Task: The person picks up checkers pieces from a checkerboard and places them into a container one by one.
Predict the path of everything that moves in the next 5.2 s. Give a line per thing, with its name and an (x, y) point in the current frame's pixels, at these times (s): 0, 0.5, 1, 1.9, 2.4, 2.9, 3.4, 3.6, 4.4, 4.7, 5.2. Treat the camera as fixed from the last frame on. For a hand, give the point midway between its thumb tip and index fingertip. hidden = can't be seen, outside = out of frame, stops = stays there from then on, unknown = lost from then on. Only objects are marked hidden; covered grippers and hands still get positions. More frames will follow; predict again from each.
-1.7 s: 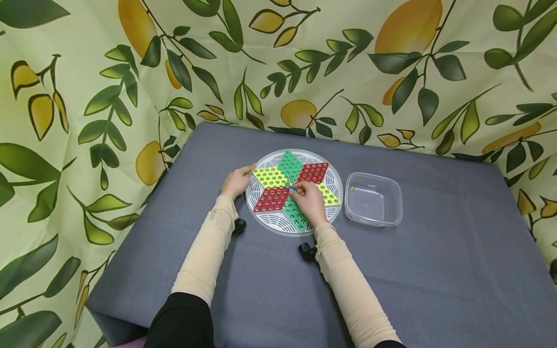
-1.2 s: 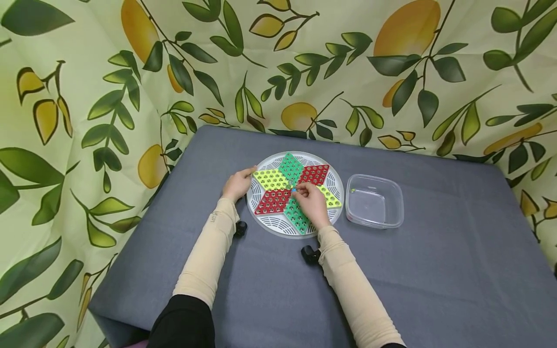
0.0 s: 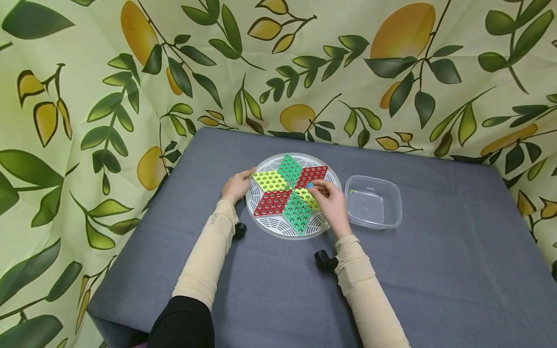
blue marble: (311, 186) (327, 181) (348, 180) (355, 184) (354, 187) (352, 190) (352, 191) hidden hidden hidden hidden
right hand: (314, 185) (330, 182) (352, 180) (360, 185) (359, 188) (358, 191) (362, 185) (361, 183) (356, 178) (351, 174) (323, 173)

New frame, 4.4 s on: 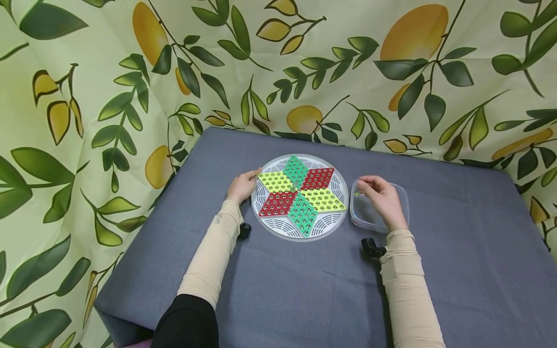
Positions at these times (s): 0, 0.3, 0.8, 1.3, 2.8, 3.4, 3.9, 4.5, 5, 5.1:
right hand: (363, 180) (358, 177) (330, 175) (304, 182) (296, 192) (295, 192) (295, 192) (301, 192) (306, 191) (306, 191)

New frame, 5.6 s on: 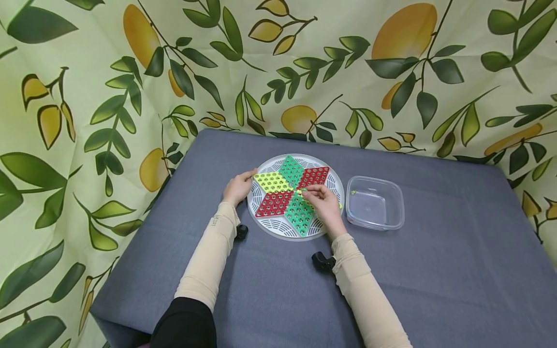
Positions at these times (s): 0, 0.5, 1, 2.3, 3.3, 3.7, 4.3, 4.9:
green glass marble: (304, 190) (311, 187) (330, 184) (356, 185) (355, 190) hidden hidden (386, 220)
right hand: (307, 191) (315, 188) (334, 186) (360, 185) (361, 188) (361, 187) (358, 179) (342, 170)

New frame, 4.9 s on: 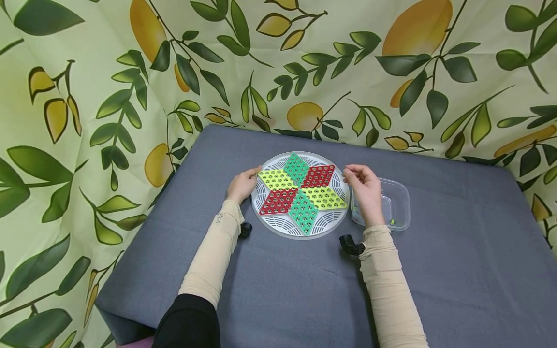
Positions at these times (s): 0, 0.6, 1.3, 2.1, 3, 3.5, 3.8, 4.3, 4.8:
green glass marble: (294, 184) (294, 184) (294, 184) (297, 183) (305, 184) (326, 175) (339, 176) (356, 180) (360, 187)
right hand: (349, 169) (315, 170) (300, 180) (298, 184) (309, 178) (329, 175) (344, 177) (360, 180) (365, 187)

